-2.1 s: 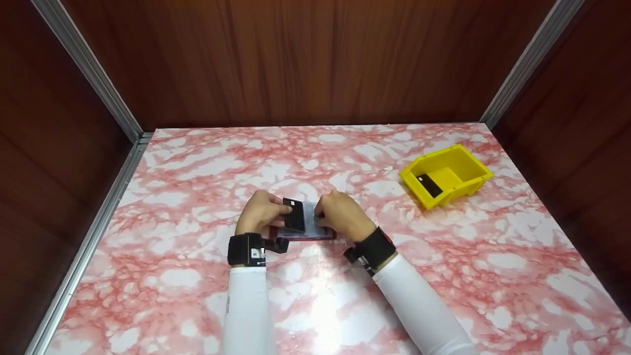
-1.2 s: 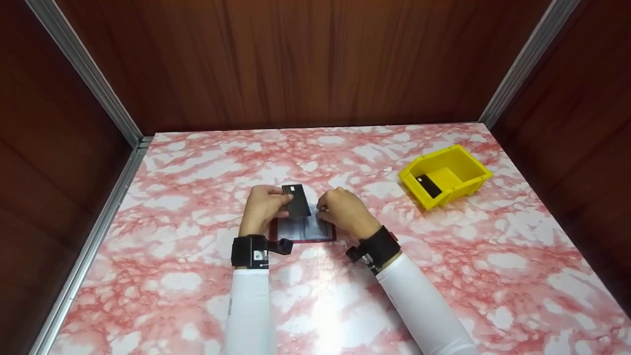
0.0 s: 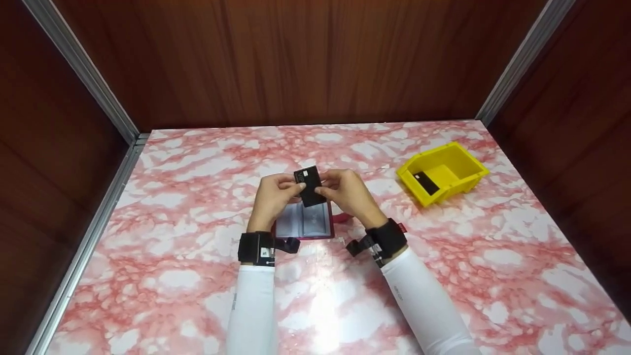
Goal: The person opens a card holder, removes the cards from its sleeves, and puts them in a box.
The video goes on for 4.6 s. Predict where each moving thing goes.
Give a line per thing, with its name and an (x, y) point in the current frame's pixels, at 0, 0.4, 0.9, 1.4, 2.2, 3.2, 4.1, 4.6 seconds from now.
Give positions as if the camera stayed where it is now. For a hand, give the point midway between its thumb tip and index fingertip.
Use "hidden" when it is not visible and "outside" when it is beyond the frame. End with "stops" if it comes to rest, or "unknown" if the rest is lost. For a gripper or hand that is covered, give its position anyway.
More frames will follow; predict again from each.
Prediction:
plain black chip card: (310, 186) (369, 161) (427, 163) (430, 173) (423, 178) (426, 183) stops
left hand: (308, 180) (308, 182) (306, 182) (307, 183) (307, 186) (305, 186) (297, 204) (293, 209)
right hand: (321, 182) (380, 156) (439, 155) (444, 163) (433, 169) (444, 161) (332, 214) (329, 221)

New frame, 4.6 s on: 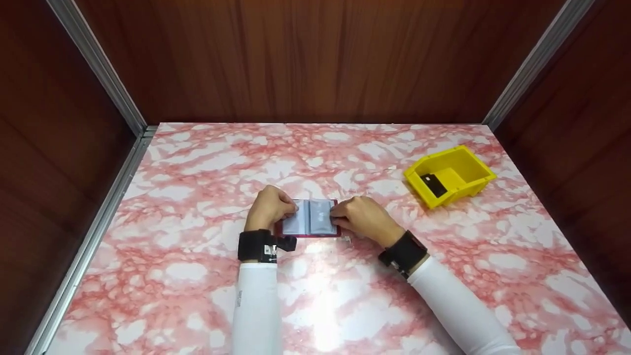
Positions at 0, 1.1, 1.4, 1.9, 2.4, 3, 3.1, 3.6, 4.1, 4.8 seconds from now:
left hand: (301, 206) (299, 206) (291, 202) (286, 202) (276, 201) (281, 203) (283, 202) (289, 198) (315, 207) (314, 210)
right hand: (336, 219) (315, 219) (309, 219) (298, 215) (287, 217) (310, 203) (322, 202) (339, 207) (336, 211) (336, 213)

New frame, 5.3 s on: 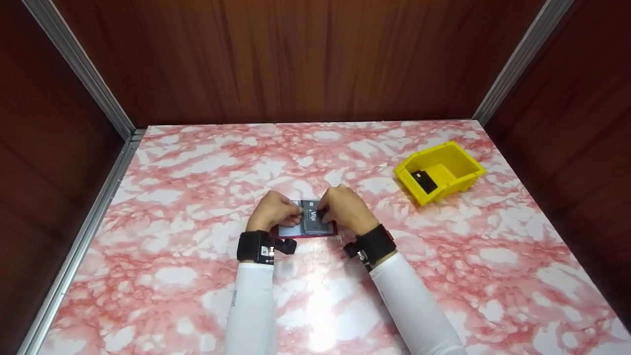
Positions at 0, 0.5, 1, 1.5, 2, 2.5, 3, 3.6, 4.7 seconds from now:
black VIP card: (314, 216) (312, 215) (312, 216) (307, 215) (307, 215) (307, 215) (306, 215) (304, 213) (296, 212)

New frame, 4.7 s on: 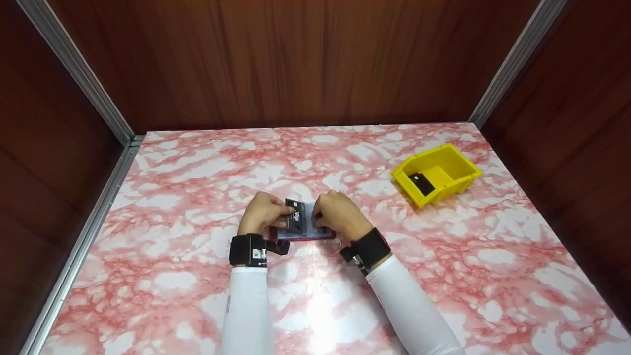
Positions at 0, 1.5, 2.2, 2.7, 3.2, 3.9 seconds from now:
black VIP card: (295, 215) (293, 201) (308, 192) (309, 189) (327, 183) (417, 160)
left hand: (296, 208) (292, 194) (306, 185) (308, 182) (307, 187) (302, 188)
right hand: (319, 221) (320, 218) (320, 186) (322, 181) (339, 175) (429, 152)

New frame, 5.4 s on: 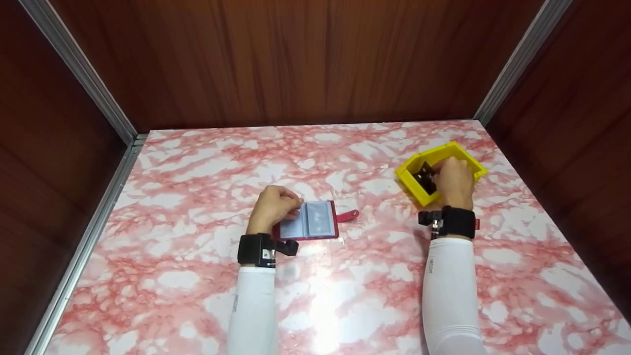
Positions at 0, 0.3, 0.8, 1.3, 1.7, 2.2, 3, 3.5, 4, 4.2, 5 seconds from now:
left hand: (306, 198) (306, 198) (304, 196) (301, 199) (299, 204) (297, 209) (296, 210) (294, 209) (292, 205) (288, 201) (279, 201)
right hand: (442, 167) (444, 165) (447, 151) (360, 174) (333, 199) (332, 219) (318, 221) (310, 219) (309, 209) (307, 206) (294, 219)

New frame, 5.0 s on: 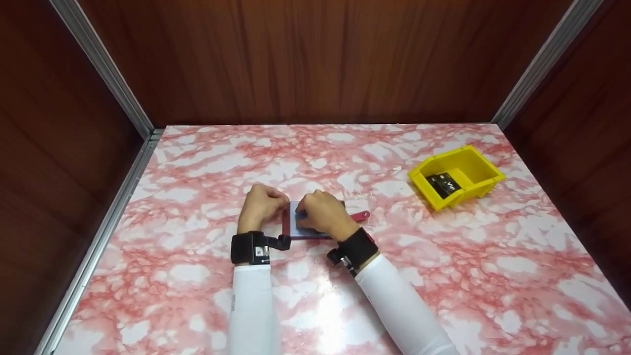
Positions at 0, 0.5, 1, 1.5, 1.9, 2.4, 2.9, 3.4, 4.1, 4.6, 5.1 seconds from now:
left hand: (290, 200) (297, 197) (310, 202) (318, 207) stops
right hand: (305, 218) (308, 215) (350, 195) (340, 213) (340, 218) (340, 218) (340, 217) (337, 218) (336, 219) (337, 217) (336, 213)

